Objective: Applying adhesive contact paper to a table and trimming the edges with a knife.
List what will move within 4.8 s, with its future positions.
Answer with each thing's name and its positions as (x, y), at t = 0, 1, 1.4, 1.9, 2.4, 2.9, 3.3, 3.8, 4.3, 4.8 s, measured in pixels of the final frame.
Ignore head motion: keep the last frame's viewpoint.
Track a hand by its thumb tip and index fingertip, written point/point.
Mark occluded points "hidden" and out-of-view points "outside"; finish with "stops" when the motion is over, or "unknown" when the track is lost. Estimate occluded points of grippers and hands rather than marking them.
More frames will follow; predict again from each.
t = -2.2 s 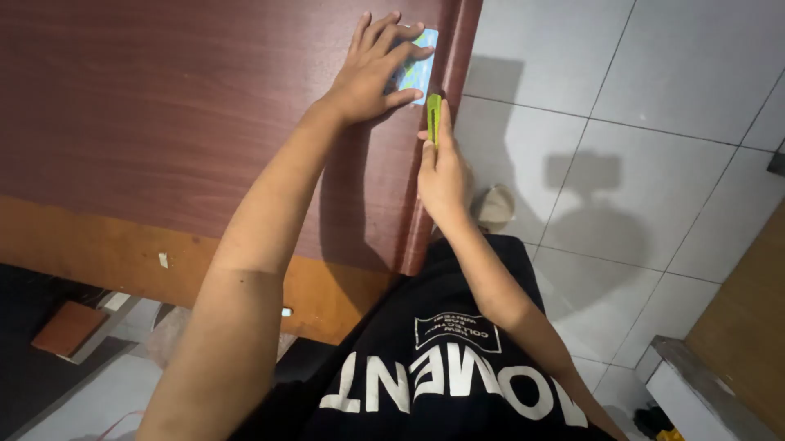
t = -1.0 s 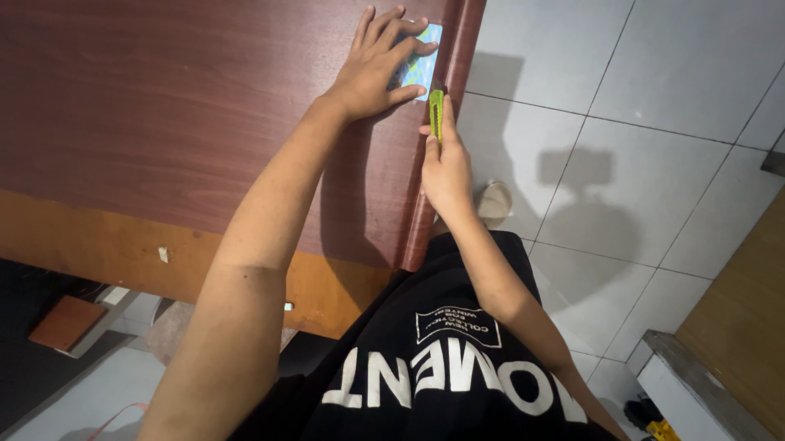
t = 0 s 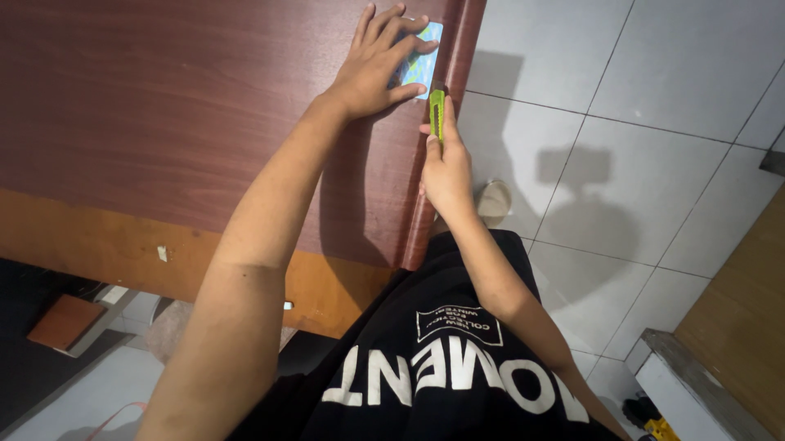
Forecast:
green and yellow utility knife: (437, 118) (438, 118) (439, 117) (438, 118) (434, 124) (432, 131) (437, 133) (465, 99) (449, 82) (453, 79)
right hand: (433, 138)/(450, 94) (434, 140)/(449, 92) (437, 138)/(452, 91) (438, 140)/(451, 93) (435, 149)/(446, 98) (431, 154)/(444, 106) (435, 157)/(447, 111) (445, 115)/(489, 67) (421, 100)/(465, 53) (426, 94)/(466, 58)

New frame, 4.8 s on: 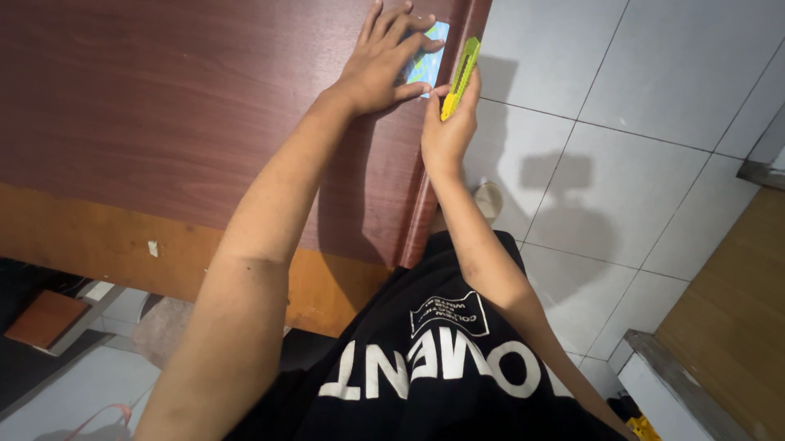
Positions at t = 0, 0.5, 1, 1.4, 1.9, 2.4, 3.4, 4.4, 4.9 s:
green and yellow utility knife: (460, 80) (470, 81) (461, 92) (454, 71) (453, 66) (455, 66) (443, 106) (451, 122) (485, 133)
light blue plastic card: (426, 59) (425, 58) (426, 60) (427, 59) (427, 59) (429, 60) (427, 58) (429, 60) (407, 70)
left hand: (426, 93)/(437, 44) (427, 94)/(437, 44) (430, 93)/(439, 46) (432, 93)/(439, 47) (431, 94)/(440, 46) (430, 93)/(442, 45) (428, 90)/(439, 40) (431, 93)/(441, 45) (413, 104)/(423, 58)
right hand: (432, 94)/(474, 59) (441, 98)/(478, 71) (453, 112)/(481, 71) (450, 91)/(473, 47) (452, 85)/(471, 40) (456, 83)/(467, 39) (445, 123)/(457, 85) (453, 139)/(460, 100) (486, 151)/(491, 111)

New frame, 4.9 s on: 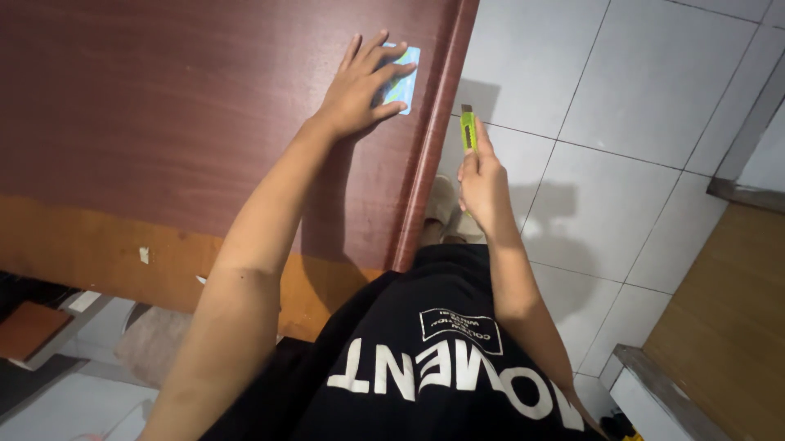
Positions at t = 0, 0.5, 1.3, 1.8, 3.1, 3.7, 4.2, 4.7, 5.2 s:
green and yellow utility knife: (470, 135) (470, 139) (472, 141) (471, 143) (493, 212) (511, 258) (506, 247) (488, 237) (437, 185)
light blue plastic card: (397, 80) (397, 115) (397, 133) (398, 133) (397, 137) (398, 131) (404, 128) (398, 125) (390, 128)
left hand: (403, 111)/(412, 69) (403, 144)/(412, 105) (402, 160)/(411, 115) (402, 161)/(411, 115) (400, 165)/(407, 122) (402, 159)/(410, 115) (405, 155)/(412, 111) (401, 153)/(408, 108) (393, 154)/(402, 111)
right hand: (471, 151)/(475, 115) (471, 156)/(476, 120) (473, 160)/(481, 124) (471, 160)/(480, 124) (491, 227)/(500, 192) (511, 262)/(519, 238) (507, 251)/(512, 226) (488, 241)/(495, 215) (431, 196)/(448, 160)

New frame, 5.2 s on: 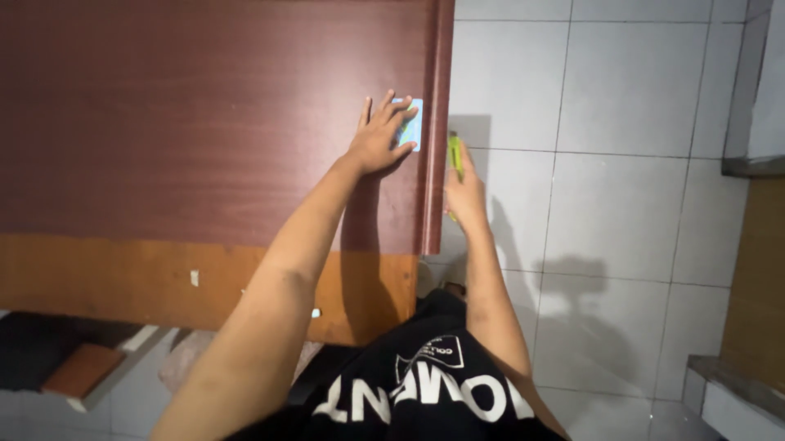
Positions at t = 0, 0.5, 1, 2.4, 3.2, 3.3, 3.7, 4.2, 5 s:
green and yellow utility knife: (456, 160) (430, 123) stops
right hand: (453, 170)/(462, 137) (429, 138)/(440, 105) (430, 134)/(440, 102) (429, 130)/(434, 102) (436, 127)/(431, 99) (435, 127)/(432, 100) (435, 129)/(433, 99) (436, 129)/(432, 99) (433, 134)/(434, 105)

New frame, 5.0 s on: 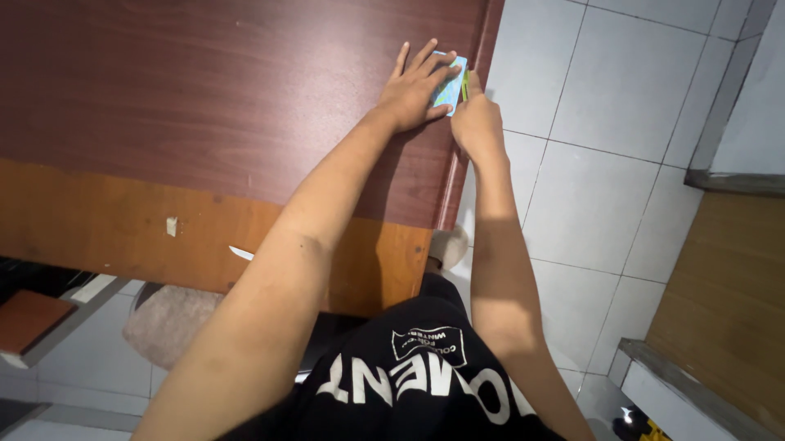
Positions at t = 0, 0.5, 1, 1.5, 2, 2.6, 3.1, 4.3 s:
green and yellow utility knife: (465, 88) (466, 92) (466, 95) (463, 103) (460, 115) (458, 121) (458, 129) (458, 135)
light blue plastic card: (448, 83) (449, 82) (451, 80) (450, 80) (450, 77) (450, 77) (452, 75) (433, 134)
left hand: (447, 113)/(457, 68) (448, 109)/(459, 66) (451, 107)/(460, 64) (450, 106)/(460, 62) (451, 104)/(460, 59) (451, 103)/(460, 60) (452, 102)/(460, 58) (436, 158)/(445, 116)
right hand: (469, 104)/(473, 71) (467, 104)/(475, 71) (467, 107)/(474, 75) (463, 117)/(471, 85) (461, 128)/(467, 95) (458, 136)/(467, 103) (460, 142)/(465, 110) (461, 147)/(462, 114)

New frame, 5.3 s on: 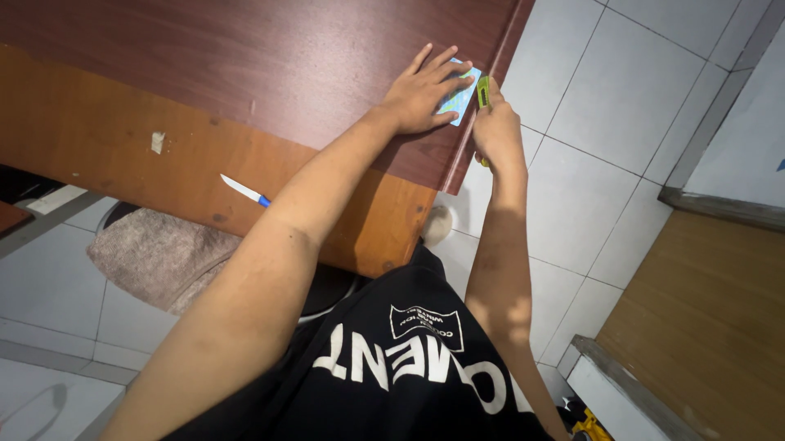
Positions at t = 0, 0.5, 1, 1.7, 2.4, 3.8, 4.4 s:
green and yellow utility knife: (485, 97) (482, 94) (480, 100) (467, 128) (464, 142) (463, 151) (465, 150)
light blue plastic card: (457, 93) (462, 90) (464, 89) (463, 87) (464, 86) (441, 135) (441, 137)
left hand: (455, 119)/(472, 78) (457, 116)/(475, 73) (460, 116)/(477, 72) (460, 114)/(475, 71) (460, 112)/(477, 70) (439, 161)/(452, 124) (440, 161)/(454, 125)
right hand: (491, 111)/(490, 76) (483, 107)/(488, 71) (475, 116)/(490, 81) (463, 144)/(476, 112) (462, 157)/(472, 126) (467, 157)/(465, 127) (471, 160)/(469, 128)

